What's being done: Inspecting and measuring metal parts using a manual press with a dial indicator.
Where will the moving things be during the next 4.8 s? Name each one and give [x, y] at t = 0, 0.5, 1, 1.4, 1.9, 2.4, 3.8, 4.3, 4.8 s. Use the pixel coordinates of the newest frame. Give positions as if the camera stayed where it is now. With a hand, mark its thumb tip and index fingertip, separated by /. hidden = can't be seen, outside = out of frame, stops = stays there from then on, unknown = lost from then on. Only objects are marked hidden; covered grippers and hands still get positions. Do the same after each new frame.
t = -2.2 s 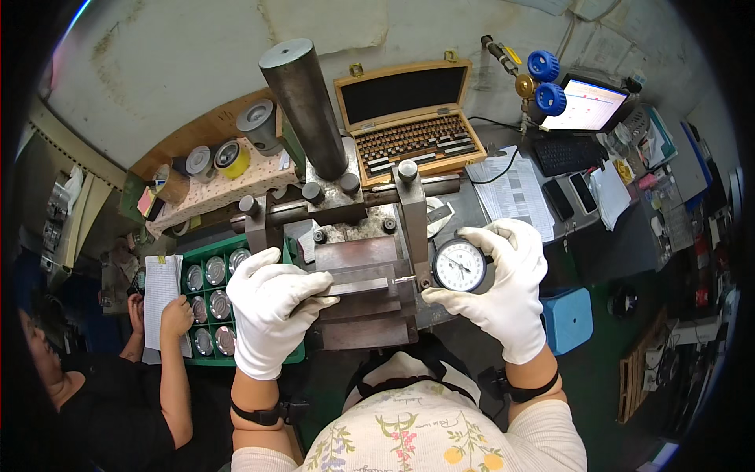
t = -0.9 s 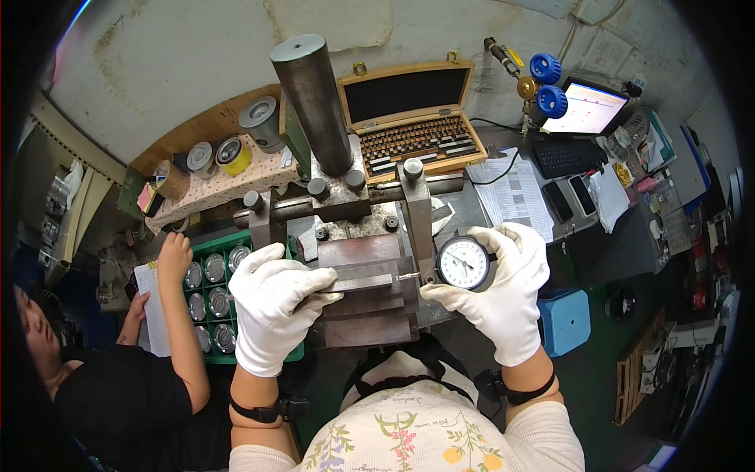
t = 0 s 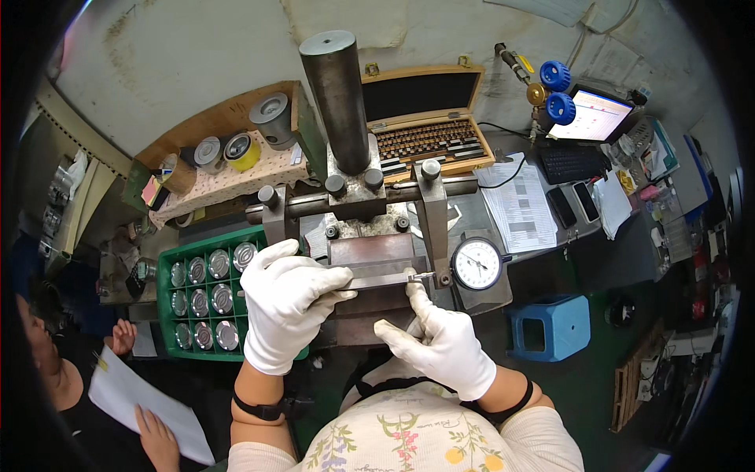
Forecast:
left hand: [343, 291]/[344, 276] [351, 287]/[345, 276] [340, 290]/[341, 275] [341, 293]/[340, 276] [339, 294]/[339, 276] [355, 298]/[341, 268] [286, 386]/[326, 346] [326, 374]/[348, 356] [330, 348]/[331, 357]
right hand: [384, 336]/[410, 280] [382, 336]/[409, 280] [402, 343]/[413, 300] [447, 292]/[489, 233] [443, 296]/[480, 235] [434, 301]/[469, 234] [489, 238]/[494, 236] [474, 234]/[484, 230] [348, 340]/[364, 238]

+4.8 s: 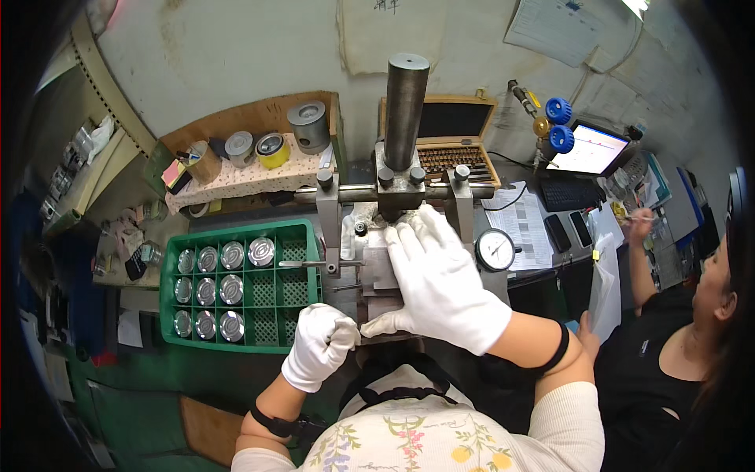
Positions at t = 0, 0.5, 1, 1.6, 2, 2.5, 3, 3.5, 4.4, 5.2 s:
flat dark steel plate: [399, 269] [458, 291] [510, 309] hidden hidden hidden hidden [494, 279] stops
shiny aluminium piston: [185, 261] [185, 261] [185, 261] [185, 261] [185, 261] [188, 261] [159, 235] [360, 297] [413, 278] [411, 263]
left hand: [354, 329]/[351, 341] [331, 335]/[329, 343] [310, 322]/[317, 338] [282, 292]/[279, 305] [191, 268]/[191, 273] [198, 278]/[191, 260] [170, 245]/[154, 227] [357, 330]/[364, 241] [375, 269]/[365, 223] [415, 305]/[397, 227]
right hand: [373, 321]/[399, 225] [396, 314]/[379, 280] [503, 324]/[514, 275] [483, 283]/[506, 269] [507, 283]/[520, 264] [541, 296]/[555, 281] [547, 298]/[554, 287] [548, 285]/[542, 267] [408, 321]/[431, 291] [405, 307]/[419, 280]

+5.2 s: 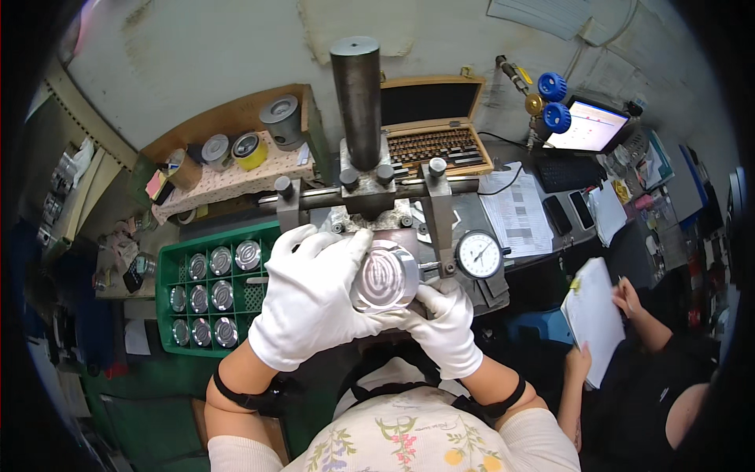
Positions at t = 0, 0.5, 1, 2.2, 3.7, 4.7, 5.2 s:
right hand: [390, 313]/[404, 284] [388, 311]/[399, 283] [382, 314]/[400, 286] [387, 312]/[403, 281] [380, 313]/[399, 288] [380, 312]/[399, 283] [457, 354]/[461, 326]

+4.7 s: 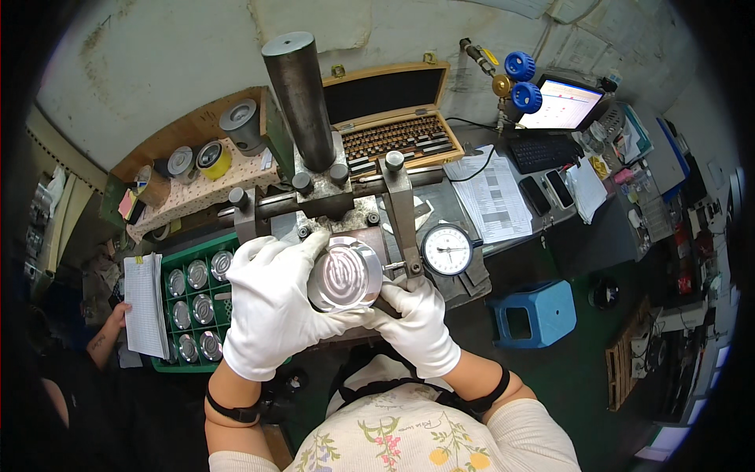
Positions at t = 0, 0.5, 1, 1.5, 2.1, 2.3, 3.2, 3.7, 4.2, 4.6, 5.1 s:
shiny aluminium piston: [346, 275] [350, 274] [362, 268] stops
left hand: [368, 315]/[321, 238] [371, 322]/[319, 231] [338, 262]/[330, 241] [331, 264]/[325, 253] [344, 258]/[332, 234] [343, 248]/[335, 223] [350, 233]/[343, 220] [353, 235]/[341, 223] [353, 236]/[339, 221] [355, 238]/[340, 222] [355, 243]/[338, 225]
right hand: [353, 315]/[369, 284] [435, 353]/[436, 325] [637, 295]/[641, 284] [664, 251]/[666, 245] [565, 186]/[568, 182] [541, 380]/[500, 386] [385, 308]/[397, 313] [386, 306]/[388, 319] [386, 296]/[389, 313] [388, 296]/[391, 310] [389, 295]/[391, 307]

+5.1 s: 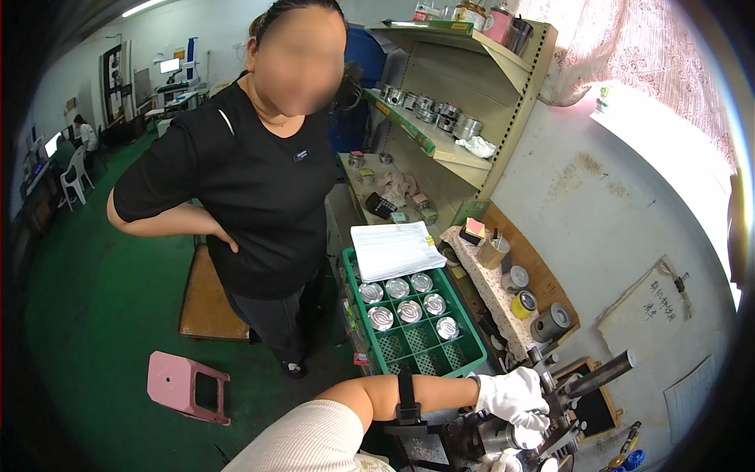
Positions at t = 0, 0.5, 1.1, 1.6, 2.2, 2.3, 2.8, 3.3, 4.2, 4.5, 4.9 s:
shiny aluminium piston: [511, 435] [511, 435] [511, 435] [511, 435] [509, 440] [508, 440] [529, 426] [536, 432] [552, 452] stops
left hand: [540, 425]/[536, 413] [540, 427]/[536, 413] [537, 432]/[537, 418] [552, 401]/[543, 398] [538, 387]/[538, 389] [526, 389]/[537, 386] [490, 450]/[546, 406] [475, 443]/[536, 402] outside outside outside
right hand: [498, 455]/[489, 460] [500, 455]/[488, 458] [492, 463]/[487, 467] [462, 467]/[469, 458] [473, 459]/[495, 466] [470, 456]/[499, 462] [478, 443]/[498, 442] [479, 469]/[497, 468] outside outside outside

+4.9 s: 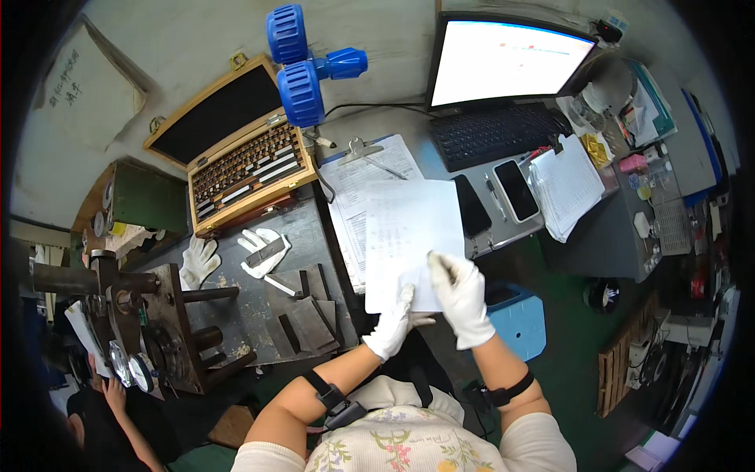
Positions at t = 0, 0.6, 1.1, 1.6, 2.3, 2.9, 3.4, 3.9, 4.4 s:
printed paper record sheet: [413, 244] [404, 259] [386, 253] [396, 252] [382, 237] [368, 233] stops
clear ballpoint pen: [387, 169] [389, 155] [437, 223] [425, 224] [397, 174] [398, 194] [400, 199] stops
left hand: [409, 284]/[415, 278] [406, 295]/[421, 303] [395, 281]/[403, 275] [446, 317]/[441, 332] [411, 298]/[407, 270] [410, 245]/[384, 220] stops
right hand: [431, 263]/[431, 262] [397, 165]/[401, 163] [430, 231]/[440, 223] [414, 243]/[420, 233] [391, 162]/[384, 175] [380, 182]/[388, 192] [382, 193]/[395, 203] [384, 191]/[395, 204] [388, 192]/[398, 204]

